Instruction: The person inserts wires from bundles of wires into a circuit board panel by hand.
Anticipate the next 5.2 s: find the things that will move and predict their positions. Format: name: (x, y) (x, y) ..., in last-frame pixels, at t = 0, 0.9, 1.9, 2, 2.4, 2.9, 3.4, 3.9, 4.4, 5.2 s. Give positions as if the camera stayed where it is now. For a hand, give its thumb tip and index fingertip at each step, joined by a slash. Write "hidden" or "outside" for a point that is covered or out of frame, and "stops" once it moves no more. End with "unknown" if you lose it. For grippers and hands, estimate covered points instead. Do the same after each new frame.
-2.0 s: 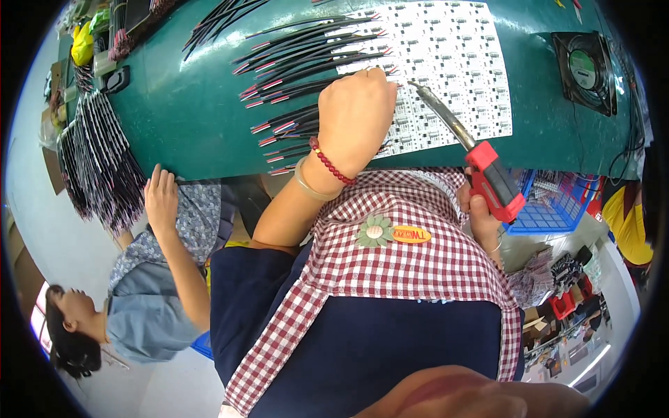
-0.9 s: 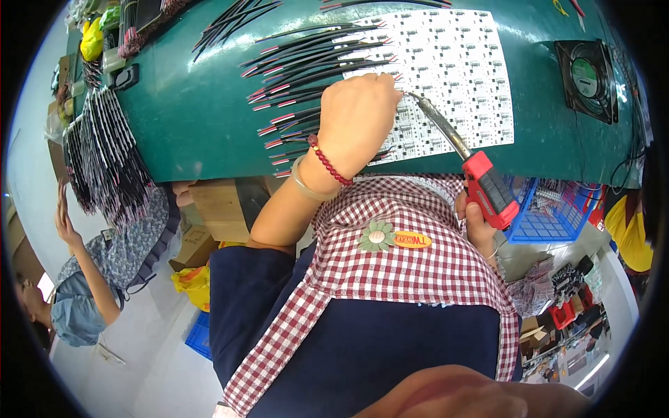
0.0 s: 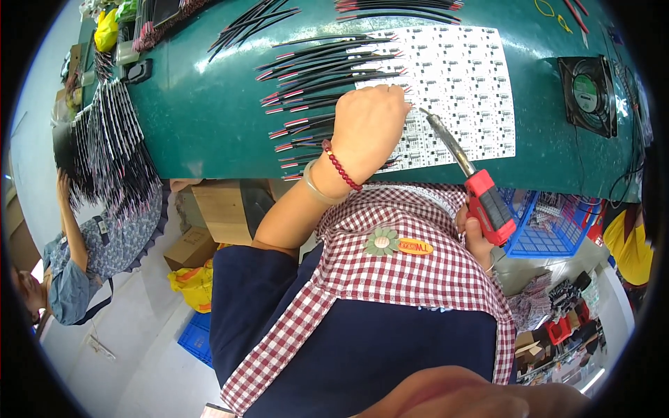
red soldering gun: (482, 188) (481, 191) (482, 191) (483, 188) (477, 186) (477, 183) (502, 184) (526, 189) (547, 183) (516, 187)
left hand: (408, 109)/(392, 108) (408, 108)/(391, 107) (407, 107)/(391, 105) (407, 106)/(391, 104) (407, 107)/(390, 105) (406, 106)/(391, 105) (399, 103)/(388, 100) outside outside (391, 117)/(392, 108)
right hand: (462, 218)/(460, 212) (462, 219)/(461, 217) (462, 222)/(455, 218) (468, 219)/(460, 217) (462, 216)/(456, 214) (460, 216)/(456, 200) (487, 220)/(480, 184) (507, 222)/(504, 184) (530, 212)/(523, 176) (501, 219)/(495, 185)

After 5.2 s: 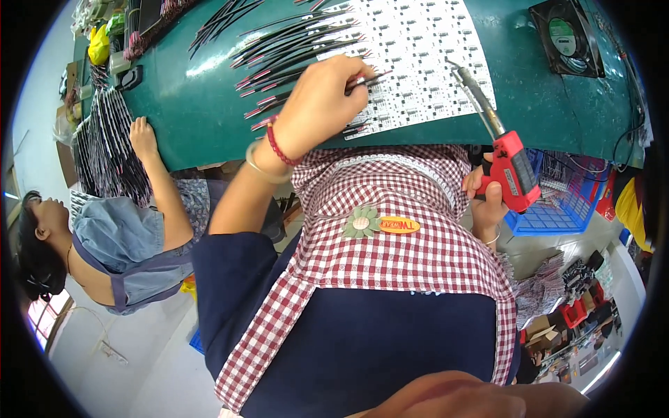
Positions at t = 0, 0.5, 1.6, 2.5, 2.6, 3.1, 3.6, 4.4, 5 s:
red soldering gun: (509, 149) (471, 151) (467, 152) (481, 153) (482, 148) (470, 152) (474, 153) stops
small bunch of black wires with red tips: (358, 84) (356, 84) (367, 83) (370, 81) stops
left hand: (363, 87)/(364, 78) (373, 85)/(361, 83) (376, 86)/(359, 92) stops
right hand: (496, 184)/(487, 150) (465, 187)/(452, 171) (459, 186)/(449, 174) (474, 190)/(456, 178) (475, 188)/(459, 167) (462, 189)/(452, 171) (467, 190)/(456, 182) (469, 190)/(460, 162) (467, 196)/(461, 166)

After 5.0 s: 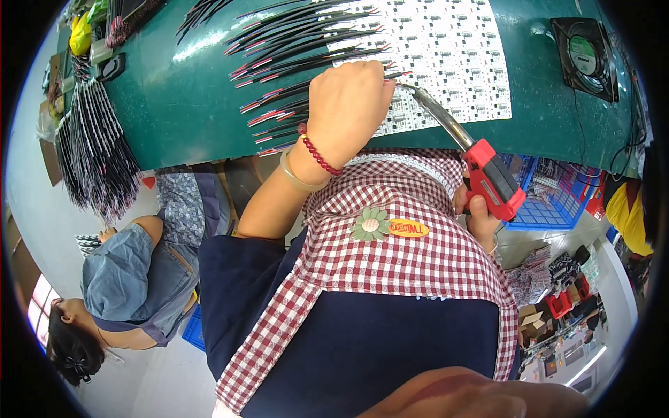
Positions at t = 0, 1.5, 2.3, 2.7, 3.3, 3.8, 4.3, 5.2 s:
right hand: (473, 200)/(466, 168) (478, 199)/(469, 168) (471, 199)/(464, 170) (472, 199)/(465, 170) (467, 199)/(464, 169) (464, 200)/(456, 194) (452, 199)/(452, 196) (463, 201)/(457, 187)

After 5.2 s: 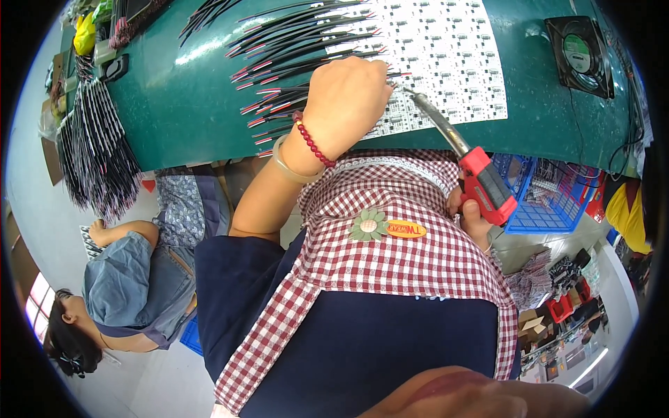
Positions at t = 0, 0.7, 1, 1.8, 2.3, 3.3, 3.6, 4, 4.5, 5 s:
red soldering gun: (478, 165) (493, 169) (499, 171) (475, 170) (482, 167) (479, 176) (476, 179) (483, 182) (473, 183) (472, 183)
small bunch of black wires with red tips: (386, 75) (364, 70) (364, 92) (372, 103) stops
left hand: (386, 86)/(370, 85) (372, 72)/(363, 71) (364, 91)/(360, 81) (387, 103)/(377, 105) stops
right hand: (462, 203)/(455, 189) (481, 207)/(471, 169) (487, 209)/(476, 171) (466, 206)/(454, 202) (477, 207)/(464, 181) (470, 212)/(456, 197) (461, 215)/(454, 204) (472, 217)/(457, 208) (456, 215)/(453, 209) (454, 214)/(454, 209)

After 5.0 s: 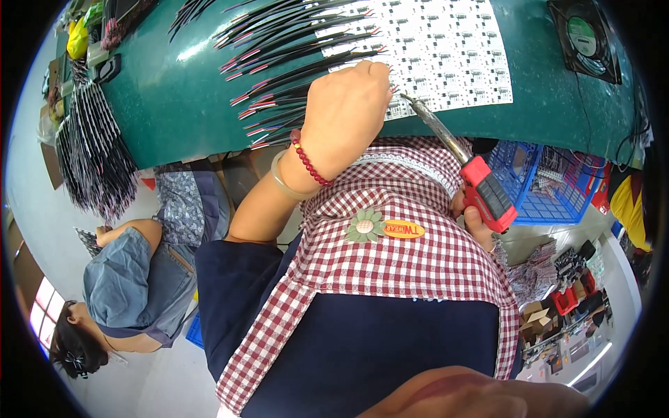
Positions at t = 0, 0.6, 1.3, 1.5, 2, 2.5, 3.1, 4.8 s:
red soldering gun: (478, 175) (500, 175) (481, 178) (483, 178) (493, 176) (492, 167) (503, 163) (504, 183)
left hand: (387, 92)/(377, 90) (356, 84)/(358, 75) (391, 107)/(383, 106) (390, 107)/(382, 107) (390, 107)/(382, 108) (391, 108)/(383, 107) (392, 107)/(387, 103) (393, 103)/(387, 100)
right hand: (459, 207)/(460, 201) (488, 214)/(468, 196) (468, 213)/(460, 207) (466, 213)/(462, 206) (483, 217)/(470, 176) (492, 206)/(471, 190) (508, 201)/(481, 176) (487, 220)/(473, 190)

